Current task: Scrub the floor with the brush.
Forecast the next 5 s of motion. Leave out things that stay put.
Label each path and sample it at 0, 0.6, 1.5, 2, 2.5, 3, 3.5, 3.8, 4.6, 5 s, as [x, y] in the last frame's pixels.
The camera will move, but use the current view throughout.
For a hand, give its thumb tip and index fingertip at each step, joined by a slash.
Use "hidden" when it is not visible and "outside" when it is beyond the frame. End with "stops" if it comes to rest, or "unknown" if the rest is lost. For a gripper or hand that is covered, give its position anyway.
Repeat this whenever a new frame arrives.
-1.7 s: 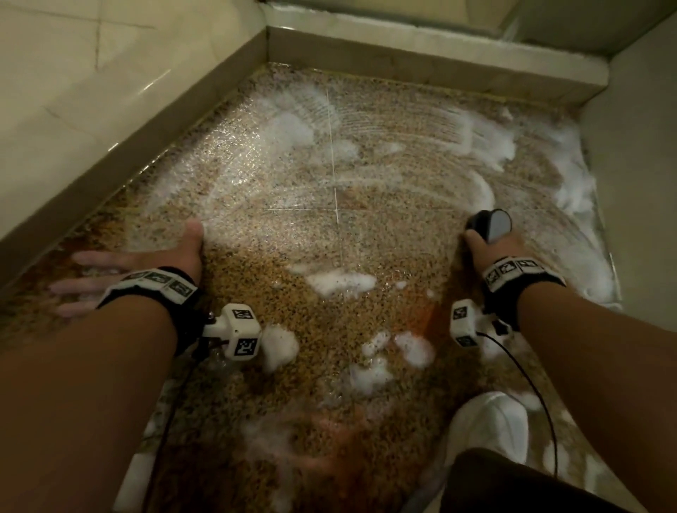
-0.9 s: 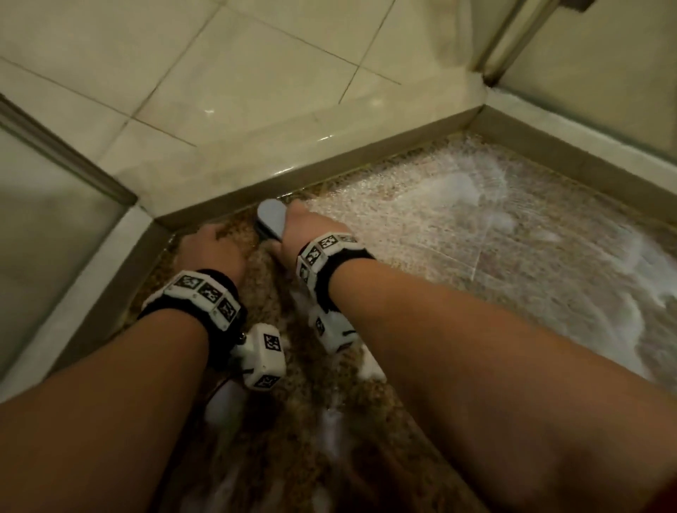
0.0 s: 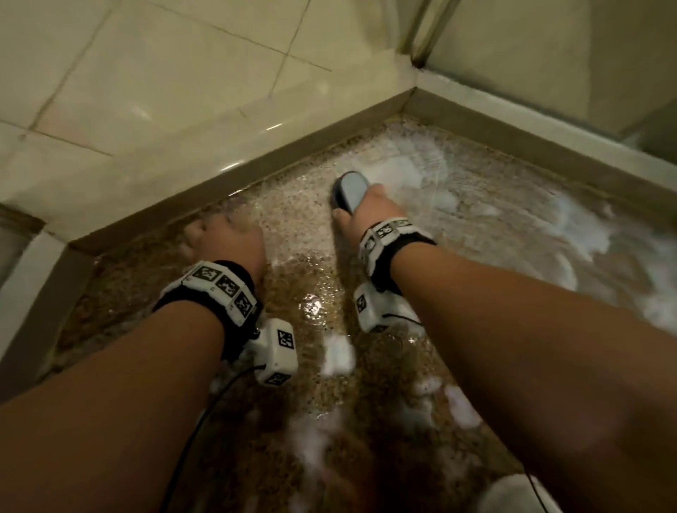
gray and dark blue scrub brush: [351, 191] [581, 347] [673, 424] [583, 327] [607, 324] outside [649, 270] outside outside outside
left hand: [242, 223]/[224, 221] [450, 291]/[410, 244] [492, 307]/[410, 248] [454, 302]/[412, 295] [530, 305]/[450, 277] [551, 310]/[450, 258] unknown
right hand: [338, 212]/[368, 201] [557, 344]/[594, 360] [648, 407]/outside [569, 333]/[601, 336] [592, 330]/[632, 338] outside [635, 277]/[656, 283] outside outside outside

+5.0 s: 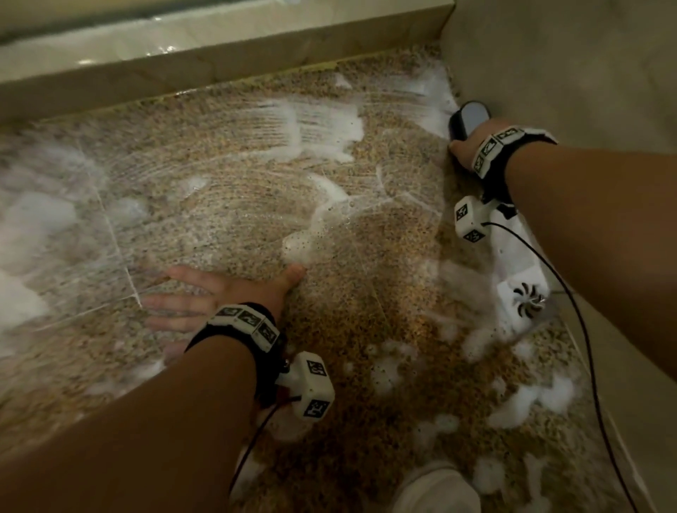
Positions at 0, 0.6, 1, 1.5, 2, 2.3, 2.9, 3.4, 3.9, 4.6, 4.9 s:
gray and dark blue scrub brush: [470, 122] [513, 215] [325, 199] [334, 128] [497, 193] [340, 273] [373, 284] [510, 259] [520, 294] [329, 315] [322, 316]
left hand: [306, 256]/[167, 266] [304, 261]/[205, 274] [307, 256]/[189, 269] [303, 260]/[170, 272] [304, 261]/[169, 272] unknown
right hand: [452, 134]/[483, 136] [487, 221]/[508, 252] [320, 224]/[350, 203] [325, 153]/[352, 140] [468, 208]/[498, 228] [331, 300]/[365, 279] [365, 310]/[399, 285] [485, 271]/[514, 282] [491, 303]/[522, 319] [312, 343]/[355, 316] [302, 344]/[342, 329]

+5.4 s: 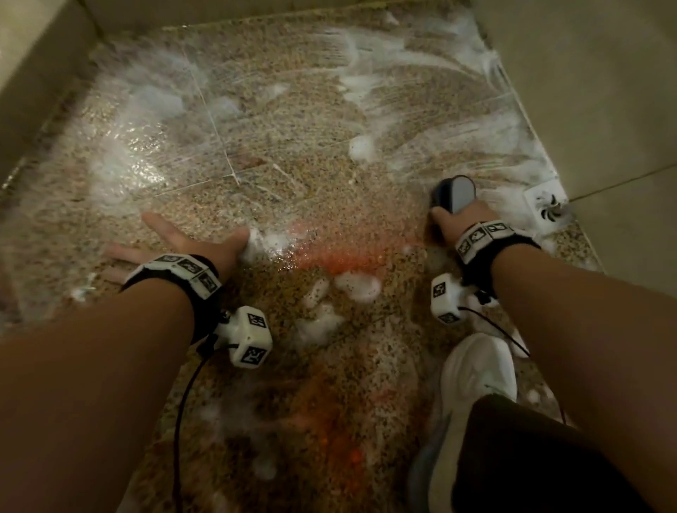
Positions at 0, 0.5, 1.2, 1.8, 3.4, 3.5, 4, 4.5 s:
gray and dark blue scrub brush: [455, 195] [341, 202] [360, 216] [315, 255] [483, 228] [508, 227] [449, 201] [355, 196]
left hand: [255, 220]/[144, 211] [252, 222]/[147, 212] [253, 223]/[148, 214] [253, 224]/[147, 213] [287, 211]/[254, 234] [293, 203]/[195, 227] [296, 203]/[182, 226] [294, 200]/[176, 219]
right hand: [430, 207]/[464, 214] [331, 224]/[361, 210] [350, 237]/[380, 229] [309, 278]/[338, 260] [468, 240]/[502, 241] [483, 237]/[519, 247] [437, 215]/[469, 209] [352, 219]/[376, 203]

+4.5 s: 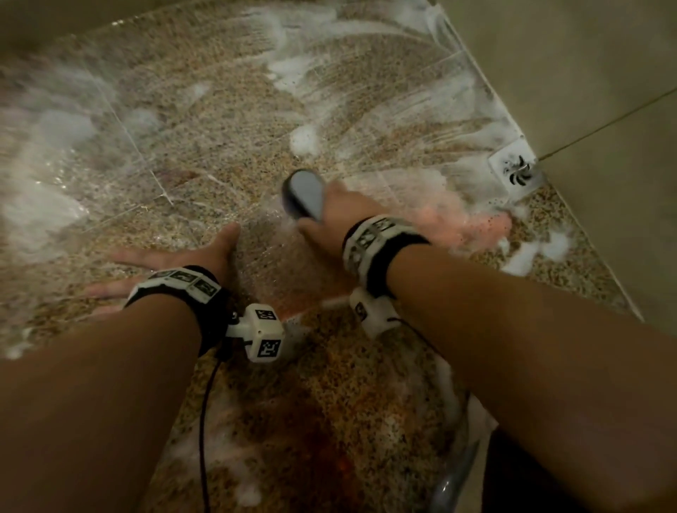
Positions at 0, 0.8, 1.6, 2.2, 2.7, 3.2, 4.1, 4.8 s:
gray and dark blue scrub brush: [304, 196] [396, 131] [280, 153] [209, 155] [191, 136] [499, 129] [417, 149] [467, 176]
right hand: [302, 221]/[328, 199] [379, 151]/[408, 142] [276, 178]/[299, 165] [210, 178]/[239, 145] [193, 159]/[221, 130] [477, 140]/[500, 158] [402, 169]/[433, 163] [449, 193]/[483, 191]

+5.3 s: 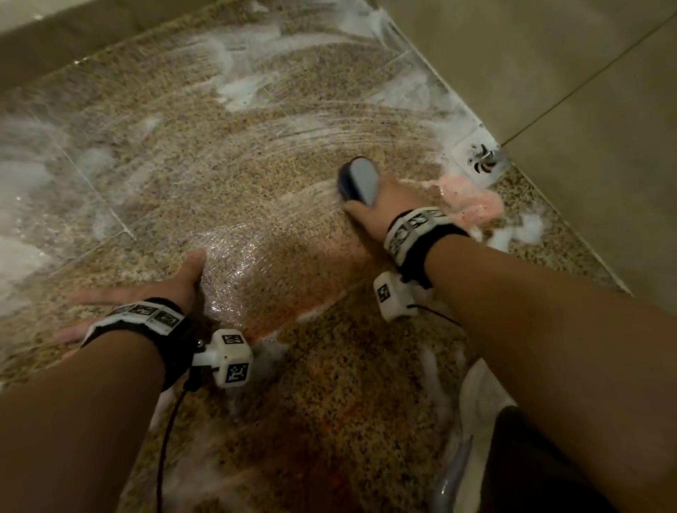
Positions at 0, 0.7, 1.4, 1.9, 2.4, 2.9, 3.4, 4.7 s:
gray and dark blue scrub brush: [359, 181] [243, 249] [132, 247] [59, 337] [73, 241] [14, 328] outside outside
left hand: [204, 244]/[100, 301] [150, 259]/[72, 295] [106, 383]/outside [103, 399]/outside [139, 499]/outside outside outside outside
right hand: [349, 203]/[380, 185] [250, 270]/[274, 227] [134, 272]/[153, 214] [84, 355]/[87, 309] [87, 273]/[100, 214] [42, 349]/[45, 298] outside outside

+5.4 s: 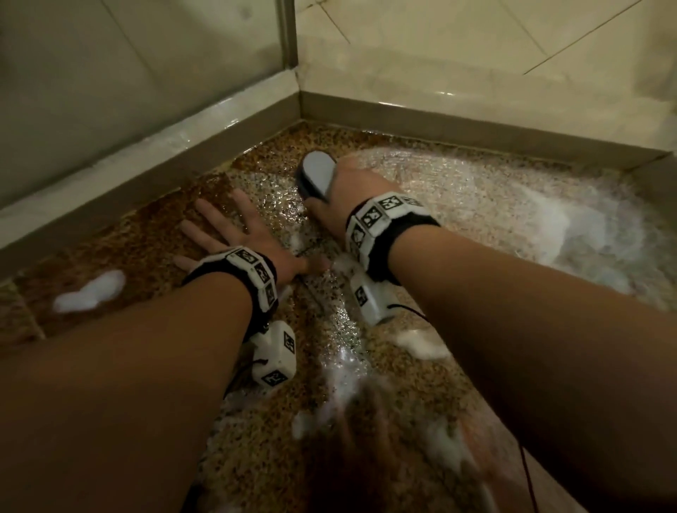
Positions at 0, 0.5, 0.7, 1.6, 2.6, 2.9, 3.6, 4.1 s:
gray and dark blue scrub brush: [316, 176] [308, 181] [349, 187] [301, 193] [277, 157] [321, 146] [361, 138] [311, 130]
right hand: [315, 197]/[342, 181] [309, 204]/[337, 186] [346, 206]/[374, 179] [304, 215]/[327, 188] [275, 183]/[305, 155] [314, 172]/[348, 138] [349, 158]/[390, 144] [310, 155]/[344, 131]

